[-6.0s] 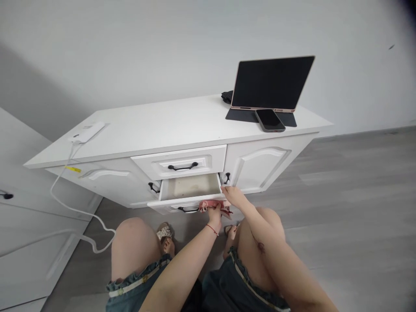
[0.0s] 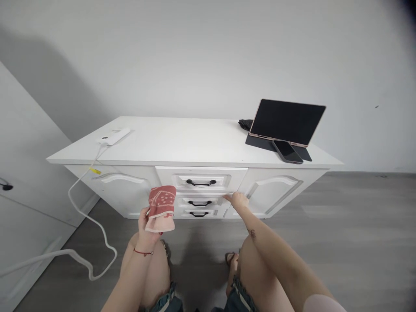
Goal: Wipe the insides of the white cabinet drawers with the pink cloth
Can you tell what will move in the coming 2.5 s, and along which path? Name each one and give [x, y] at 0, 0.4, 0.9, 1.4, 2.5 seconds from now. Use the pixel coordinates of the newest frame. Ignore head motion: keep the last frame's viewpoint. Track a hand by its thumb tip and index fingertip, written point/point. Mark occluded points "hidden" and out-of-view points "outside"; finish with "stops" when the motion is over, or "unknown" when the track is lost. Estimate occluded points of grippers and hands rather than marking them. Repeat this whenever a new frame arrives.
pink patterned cloth: [161, 208] [163, 209] [157, 209] [152, 213] hidden
white drawer with black handle: [201, 179] [201, 179] [201, 179] [201, 179] [203, 223]
left hand: [151, 205]/[157, 201] [159, 207]/[162, 201] [153, 205]/[154, 200] [149, 206]/[149, 203] unknown
right hand: [224, 196]/[234, 199] [218, 200]/[223, 210] [213, 184]/[212, 185] [202, 192]/[201, 187] [200, 239]/[202, 238]

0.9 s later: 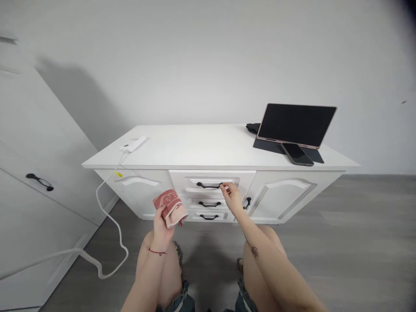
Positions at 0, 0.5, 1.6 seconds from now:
white drawer with black handle: [211, 183] [211, 183] [214, 222]
right hand: [222, 185]/[221, 186] [212, 193]/[211, 188] [210, 237]/[213, 236]

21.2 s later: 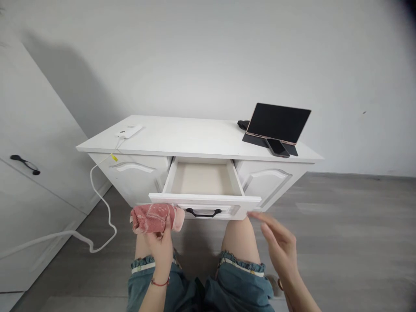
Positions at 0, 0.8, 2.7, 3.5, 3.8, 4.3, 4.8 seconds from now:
pink patterned cloth: [157, 218] [191, 203] hidden [184, 201] [184, 203] stops
white drawer with black handle: [204, 207] [203, 206] [202, 183] [202, 170] stops
left hand: [170, 219]/[161, 214] [194, 213]/[184, 202] unknown
right hand: [260, 227]/[252, 217] [245, 204]/[242, 195] [202, 191]/[200, 190] [204, 174]/[202, 171] [208, 183]/[205, 181] [207, 181]/[206, 181] [202, 203]/[201, 193]

